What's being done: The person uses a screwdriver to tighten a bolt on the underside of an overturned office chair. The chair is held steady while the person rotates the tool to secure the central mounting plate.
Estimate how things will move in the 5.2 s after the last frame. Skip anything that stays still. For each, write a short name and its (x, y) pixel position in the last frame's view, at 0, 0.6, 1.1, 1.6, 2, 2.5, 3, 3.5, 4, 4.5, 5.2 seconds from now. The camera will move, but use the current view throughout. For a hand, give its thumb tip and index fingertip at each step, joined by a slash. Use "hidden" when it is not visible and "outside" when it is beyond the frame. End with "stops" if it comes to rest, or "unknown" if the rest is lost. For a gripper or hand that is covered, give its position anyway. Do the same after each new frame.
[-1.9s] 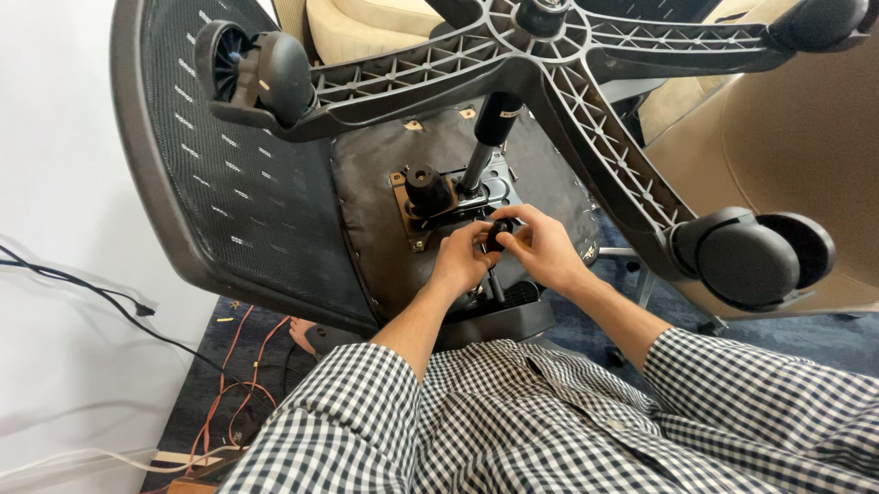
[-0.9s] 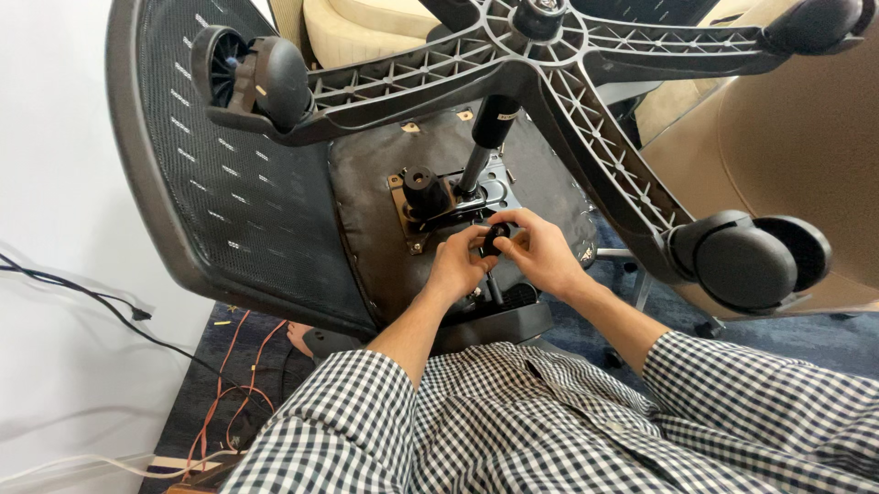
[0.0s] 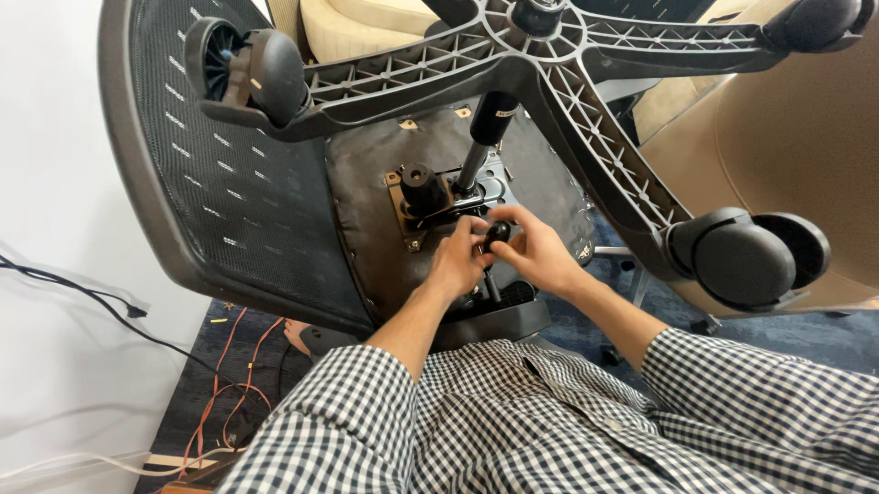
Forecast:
left hand: (495, 254)/(483, 224) (495, 270)/(487, 238) (494, 272)/(491, 237) (497, 270)/(499, 231) (495, 268)/(493, 234) (490, 264)/(487, 233) (492, 272)/(487, 243) (495, 278)/(487, 244) (492, 274)/(489, 243) (492, 265)/(493, 234) (487, 274)/(481, 242)
right hand: (489, 246)/(488, 214) (493, 251)/(498, 224) (488, 252)/(499, 227) (494, 255)/(501, 229) (493, 259)/(502, 228) (498, 260)/(489, 231) (492, 260)/(493, 237) (492, 263)/(498, 242) (488, 261)/(497, 238) stops

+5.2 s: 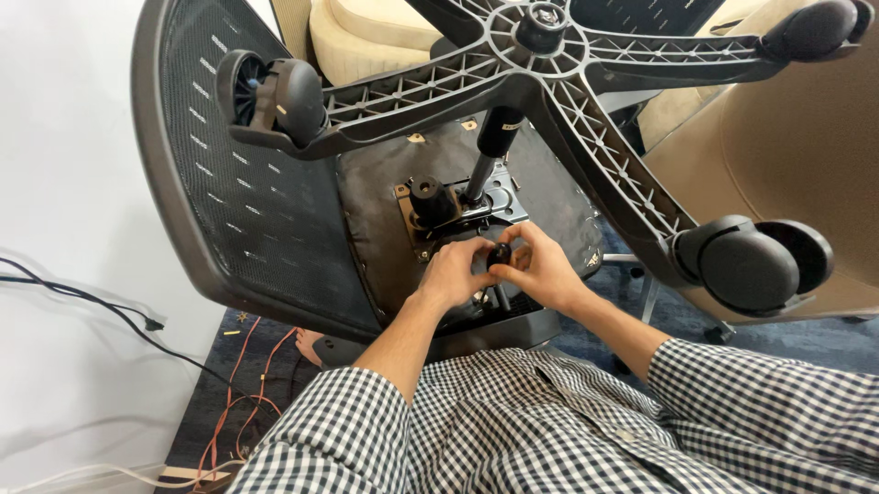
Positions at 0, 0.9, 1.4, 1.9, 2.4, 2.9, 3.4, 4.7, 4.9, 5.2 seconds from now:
right hand: (495, 271)/(505, 242) (495, 274)/(496, 242) (499, 268)/(503, 238) (503, 271)/(514, 242) (505, 266)/(507, 245) (506, 267)/(509, 235) (508, 268)/(504, 236) stops

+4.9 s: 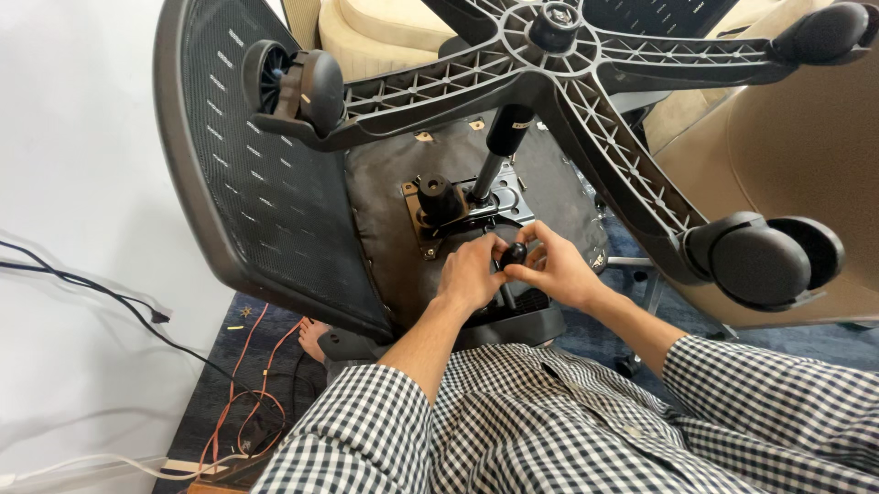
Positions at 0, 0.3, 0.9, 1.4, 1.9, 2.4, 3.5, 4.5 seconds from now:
left hand: (513, 275)/(501, 248) (508, 271)/(509, 241) (509, 277)/(507, 245) (506, 274)/(510, 242) (502, 278)/(499, 244) (496, 288)/(493, 252) (500, 281)/(498, 245) (505, 280)/(498, 251)
right hand: (509, 272)/(519, 243) (516, 269)/(517, 239) (509, 274)/(525, 244) (508, 271)/(511, 245) (507, 277)/(502, 244) (505, 281)/(500, 245) (504, 276)/(499, 243) (504, 274)/(506, 248)

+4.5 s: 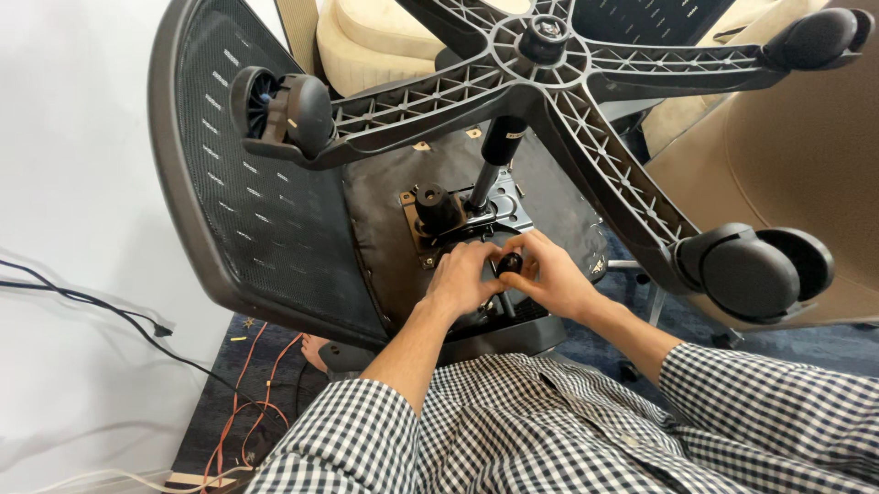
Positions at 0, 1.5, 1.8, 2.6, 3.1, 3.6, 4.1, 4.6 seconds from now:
black-handled screwdriver: (508, 266) (497, 262) (503, 268) (502, 274) stops

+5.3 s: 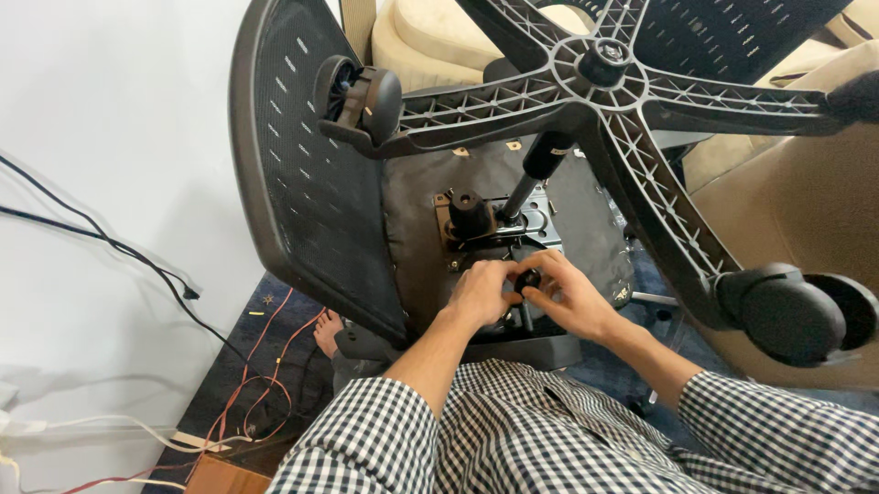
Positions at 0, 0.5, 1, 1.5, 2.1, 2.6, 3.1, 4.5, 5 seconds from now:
left hand: (516, 301)/(521, 270) (516, 303)/(517, 272) (515, 301)/(510, 268) (515, 299)/(502, 260) (508, 292)/(507, 260) (516, 294)/(513, 261) (520, 299)/(520, 263) (522, 300)/(525, 264) (518, 292)/(518, 257)
right hand: (526, 296)/(522, 273) (523, 301)/(518, 270) (518, 296)/(514, 268) (517, 295)/(507, 267) (520, 289)/(509, 264) (521, 286)/(519, 258) (520, 290)/(527, 258) (520, 294)/(524, 264) (521, 289)/(522, 254)

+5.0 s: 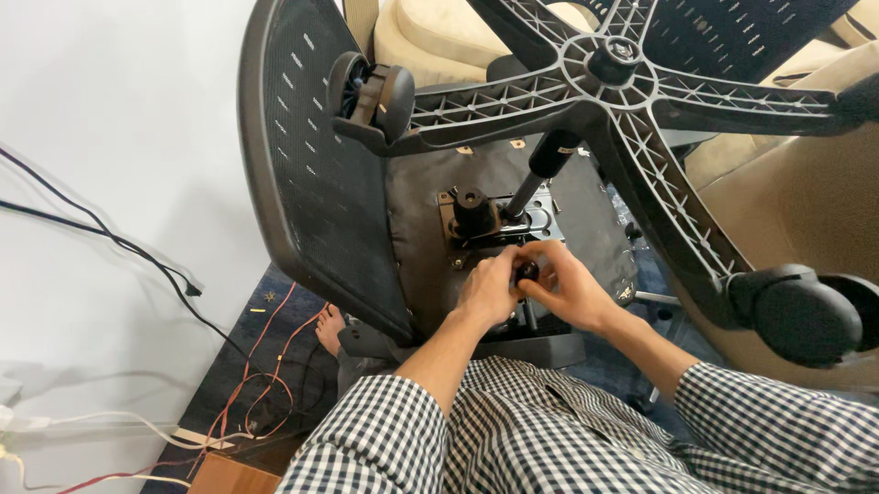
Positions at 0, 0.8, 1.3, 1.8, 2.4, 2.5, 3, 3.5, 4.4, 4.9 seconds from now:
right hand: (525, 286)/(526, 251) (525, 288)/(538, 262) (530, 286)/(539, 256) (538, 283)/(547, 256) (533, 287)/(536, 256) (532, 286)/(542, 257) (528, 279)/(536, 259) (528, 283)/(529, 255) (527, 278)/(526, 250) (526, 286)/(516, 256)

